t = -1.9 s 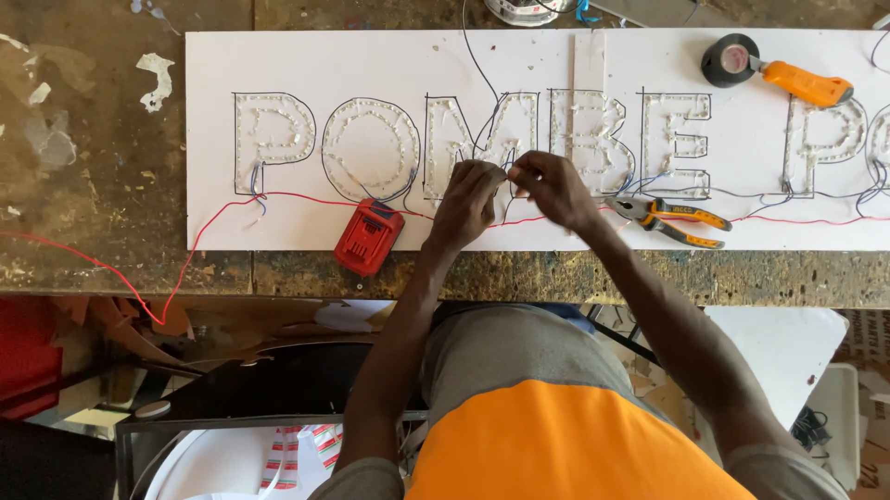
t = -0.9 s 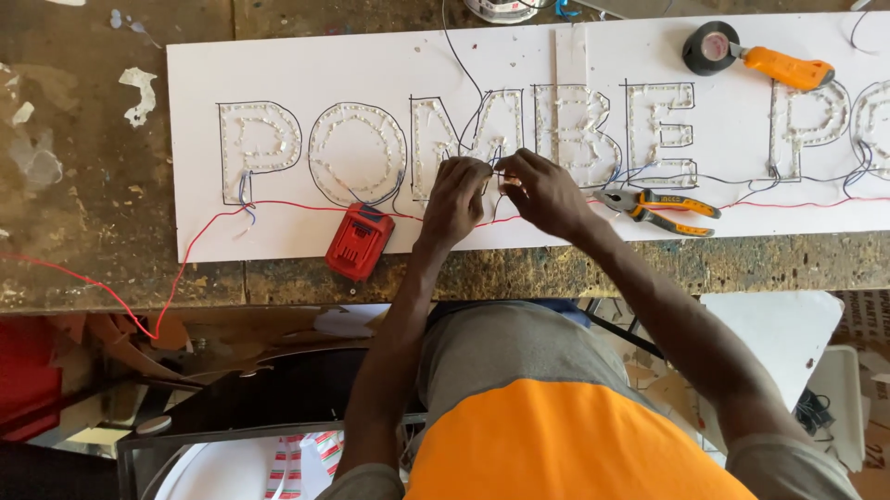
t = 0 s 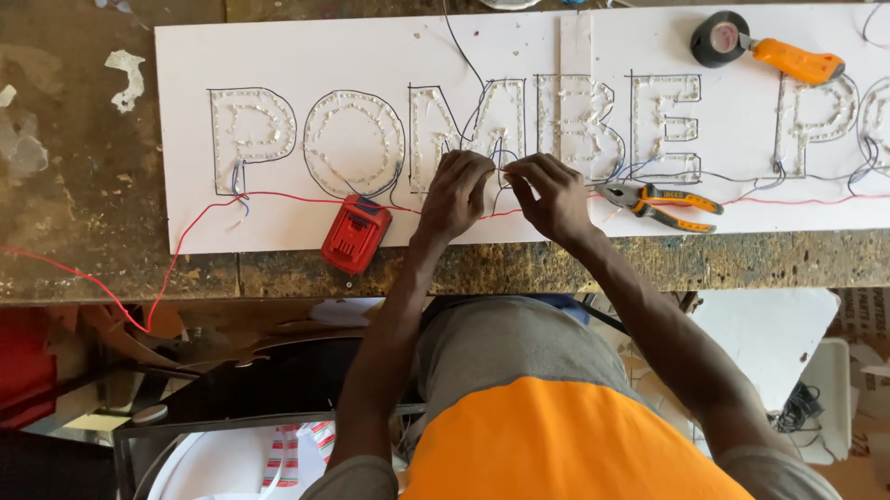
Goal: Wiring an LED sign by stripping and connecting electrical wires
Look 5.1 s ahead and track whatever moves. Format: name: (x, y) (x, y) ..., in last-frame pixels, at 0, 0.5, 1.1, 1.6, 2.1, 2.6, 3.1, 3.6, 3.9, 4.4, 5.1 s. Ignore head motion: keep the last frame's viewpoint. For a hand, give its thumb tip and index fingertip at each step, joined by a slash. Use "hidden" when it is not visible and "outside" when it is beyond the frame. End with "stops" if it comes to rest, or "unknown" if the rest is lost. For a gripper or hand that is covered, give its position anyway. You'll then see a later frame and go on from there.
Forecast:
orange and black pliers: (649, 203) (649, 203) (649, 203) (649, 203) (649, 203) (649, 203) (649, 203) (655, 211) (685, 223) (585, 217) (486, 171)
thin black wire: (481, 97) (484, 96) (485, 95) (484, 96) (488, 97) (498, 98) (500, 115) (514, 143) (514, 143) (493, 75) (348, 93)
left hand: (486, 170)/(495, 174) (481, 172)/(494, 173) (486, 173)/(493, 177) (485, 169)/(495, 174) (490, 170)/(495, 174) (499, 175)/(503, 180) (515, 183)/(509, 173) (460, 241)/(455, 225) (453, 243)/(452, 230) (484, 50)/(495, 51) (310, 19)/(340, 46)
right hand: (511, 171)/(504, 172) (501, 169)/(501, 174) (502, 173)/(507, 182) (521, 156)/(517, 158) (508, 167)/(499, 174) (511, 177)/(507, 184) (660, 236)/(664, 204) (659, 244)/(664, 204) (685, 262)/(680, 230) (561, 226)/(551, 201) (458, 178)/(466, 170)

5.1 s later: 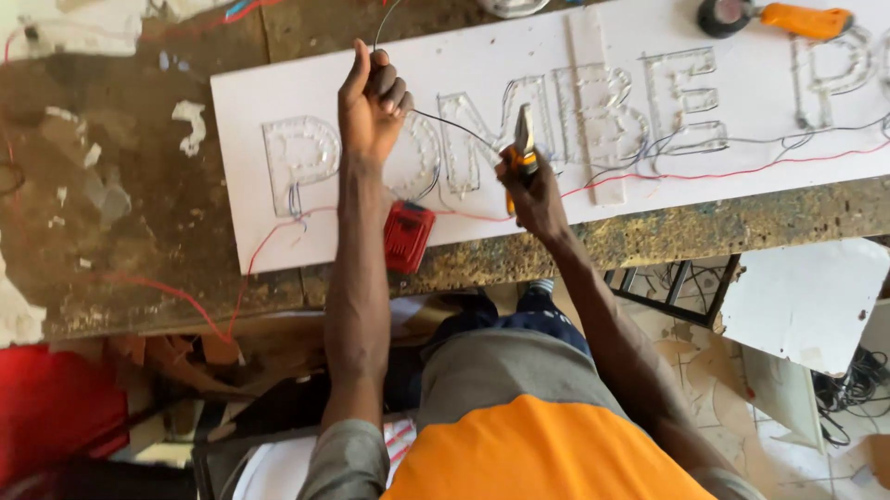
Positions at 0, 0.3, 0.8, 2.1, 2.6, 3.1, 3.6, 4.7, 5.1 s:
orange and black pliers: (521, 158) (501, 159) (450, 221) (421, 218) (420, 251) (417, 237) (412, 211) (415, 231) (428, 243)
thin black wire: (396, 103) (333, 154) (330, 163) (321, 173) (305, 162) (296, 155) (293, 166) (356, 169) (359, 179)
left hand: (359, 43)/(385, 63) (334, 161)/(350, 156) (330, 168)/(343, 163) (337, 174)/(349, 172) (327, 163)/(344, 164) (325, 157)/(342, 154) (326, 174)/(353, 161) (394, 187)/(395, 185) (411, 205)/(413, 199)
right hand: (498, 167)/(503, 159) (480, 177)/(490, 160) (437, 240)/(429, 220) (420, 239)/(414, 209) (411, 278)/(399, 257) (399, 268)/(394, 232) (389, 234)/(394, 205) (396, 256)/(392, 230) (420, 271)/(414, 251)

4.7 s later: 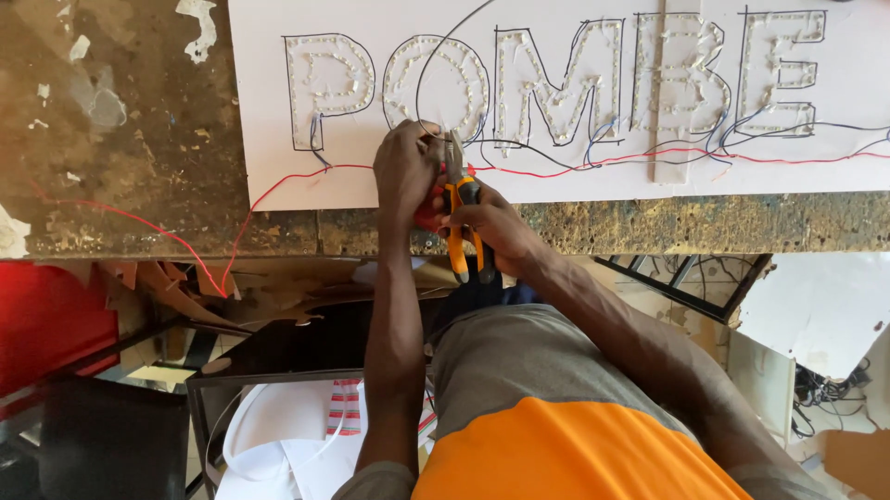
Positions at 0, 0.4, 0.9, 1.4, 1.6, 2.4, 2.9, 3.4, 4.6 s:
orange and black pliers: (462, 196) (473, 211) (500, 220) (542, 179) (531, 184) (634, 163) (629, 176) (578, 131) (456, 214)
red battery pack: (431, 206) (431, 206) (431, 206) (431, 206) (431, 206) (583, 36) (566, 31) stops
thin black wire: (419, 118) (431, 134) (536, 95) (531, 67) (531, 67) (531, 67) (531, 67) (479, 58) (377, 117)
left hand: (437, 140)/(438, 139) (457, 165)/(462, 158) (474, 169)/(478, 164) (419, 144)/(421, 136) (431, 169)/(417, 180) (575, 71)/(583, 10) (442, 58)/(411, 42) (449, 63)/(460, 72) (397, 122)/(417, 121)
right hand: (440, 223)/(436, 192) (462, 242)/(457, 219) (484, 244)/(493, 196) (522, 203)/(519, 164) (510, 207)/(507, 173) (607, 173)/(611, 139) (603, 189)/(604, 157) (555, 129)/(545, 106) (444, 237)/(439, 197)

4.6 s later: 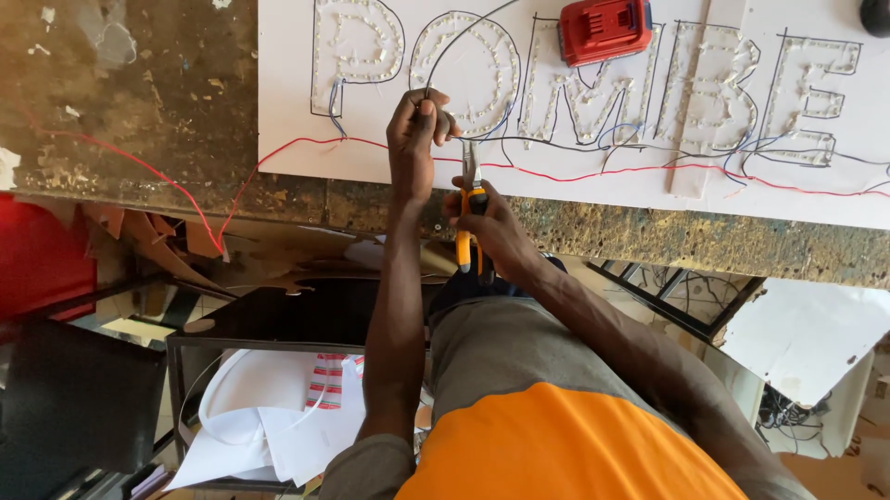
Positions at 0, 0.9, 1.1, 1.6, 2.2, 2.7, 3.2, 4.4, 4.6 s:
orange and black pliers: (470, 203) (474, 169) (493, 165) (500, 167) (610, 192) (642, 200) stops
thin black wire: (427, 90) (423, 97) (437, 99) (447, 90) (440, 87) (442, 105) (451, 111) (453, 109) (454, 97)
left hand: (426, 101)/(446, 102) (425, 110)/(447, 109) (446, 109)/(460, 107) (477, 143)/(492, 132) (459, 133)/(475, 132) (461, 138)/(471, 139) (465, 127)/(467, 130) (502, 131)/(495, 119) (502, 132)/(500, 129)
right hand: (455, 225)/(454, 183) (461, 190)/(461, 164) (469, 176)/(478, 157) (478, 194)/(480, 160) (604, 206)/(593, 169) (551, 158)/(530, 161) (474, 155)/(473, 154) (504, 115)/(502, 112) (506, 117)/(503, 110)

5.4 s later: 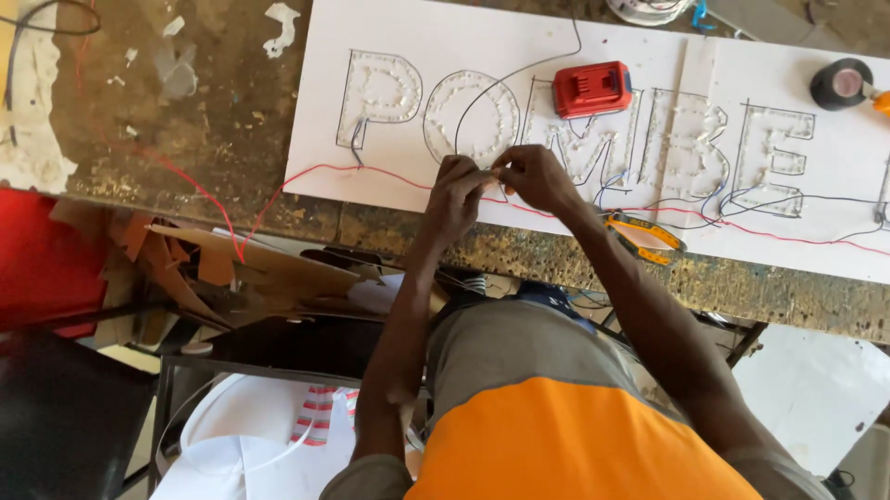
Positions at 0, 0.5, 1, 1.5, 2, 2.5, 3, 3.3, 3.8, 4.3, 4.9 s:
thin black wire: (456, 139) (458, 133) (456, 149) (459, 140) (465, 142) (459, 140) (461, 136) (464, 140) (459, 138) (481, 109) (487, 87)
left hand: (485, 181)/(496, 182) (485, 176)/(487, 175) (485, 187)/(486, 192) (493, 188)/(501, 189) (496, 191)/(499, 193) (485, 185)/(486, 189) (482, 184)/(483, 189) (484, 186)/(483, 190) (485, 190)/(486, 191) (485, 181)/(500, 177) (497, 165)/(505, 159)
right hand: (497, 174)/(493, 169) (495, 186)/(494, 183) (493, 185)/(499, 186) (501, 172)/(500, 174) (510, 188)/(507, 179) (498, 203)/(500, 187) (498, 194)/(495, 189) (486, 193)/(487, 189) (494, 190)/(495, 195) (517, 172)/(512, 170) (503, 180)/(508, 168)

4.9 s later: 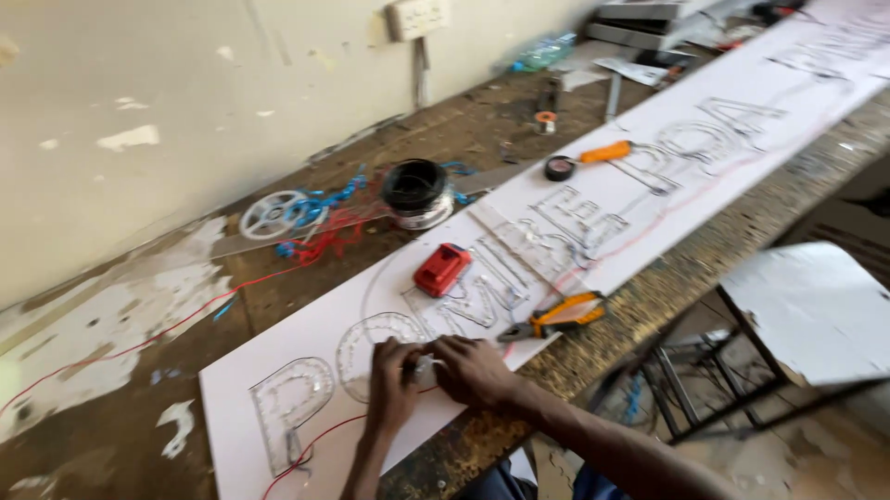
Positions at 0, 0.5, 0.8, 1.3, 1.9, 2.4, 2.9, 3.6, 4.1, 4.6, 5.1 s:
thin black wire: (366, 312) (376, 314) (359, 309) (360, 311) (350, 316) (344, 317) (346, 321) (344, 324) (344, 321) (353, 316) (343, 321)
left hand: (419, 356)/(423, 348) (417, 360)/(421, 365) (413, 353)/(412, 351) (412, 351)/(418, 352) (403, 344)/(403, 353) (396, 344)/(398, 349) (398, 346)/(402, 350) (394, 347)/(396, 353) (396, 347)/(399, 350) (399, 350)/(408, 351) (395, 345)/(400, 349)
right hand: (435, 363)/(431, 352) (424, 360)/(423, 361) (418, 342)/(417, 346) (416, 352)/(417, 324) (419, 340)/(406, 340) (418, 354)/(408, 334) (407, 338)/(410, 340) (417, 344)/(409, 347) (420, 352)/(408, 334) (416, 335)/(418, 343) (419, 341)/(411, 347)

